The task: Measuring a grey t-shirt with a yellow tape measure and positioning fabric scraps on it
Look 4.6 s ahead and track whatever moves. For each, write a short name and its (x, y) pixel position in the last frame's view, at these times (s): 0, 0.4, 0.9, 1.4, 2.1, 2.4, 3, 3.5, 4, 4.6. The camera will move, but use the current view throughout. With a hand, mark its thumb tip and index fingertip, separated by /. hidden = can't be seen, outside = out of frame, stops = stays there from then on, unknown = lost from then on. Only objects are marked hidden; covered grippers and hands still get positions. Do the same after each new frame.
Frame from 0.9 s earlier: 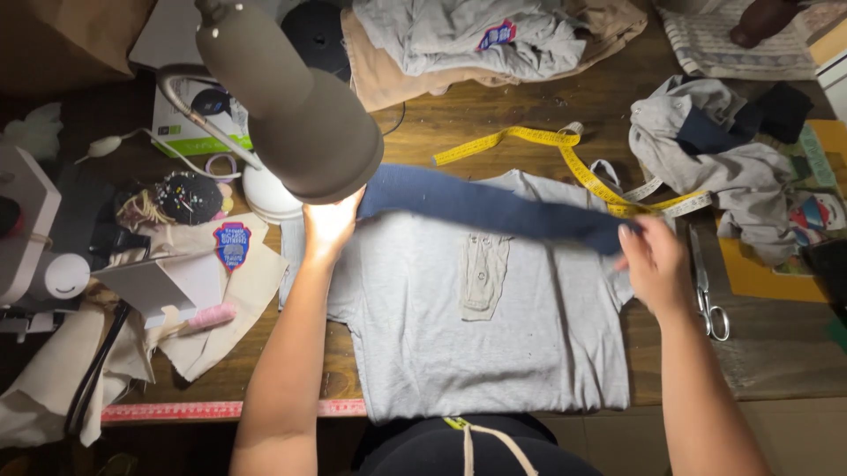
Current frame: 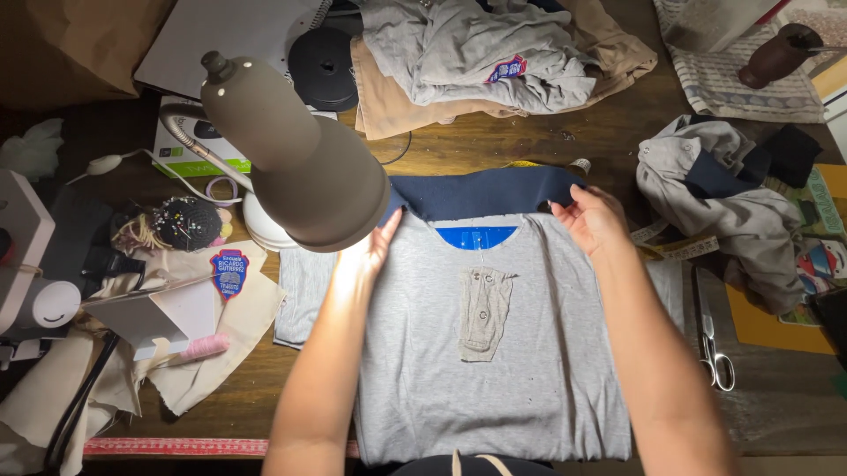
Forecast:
navy blue fabric strip: (483, 192) (474, 200) (498, 241) (527, 331) (523, 379) (479, 398) (456, 407) (412, 386) (432, 393) (421, 387)
left hand: (377, 203)/(373, 182) (410, 233)/(408, 246) (349, 237)/(343, 241) (431, 342)/(441, 320) (518, 365)/(517, 358) (478, 387)/(474, 375) (444, 371)/(447, 367) (345, 348)/(346, 356) (353, 370)/(350, 375) (355, 368)/(345, 354)
right hand: (571, 186)/(570, 190) (549, 221)/(553, 224) (640, 216)/(651, 212) (603, 298)/(621, 295) (538, 376)/(554, 356) (494, 385)/(501, 379) (466, 408)/(473, 402) (485, 407)/(491, 392) (509, 386)/(527, 374) (498, 382)/(524, 376)

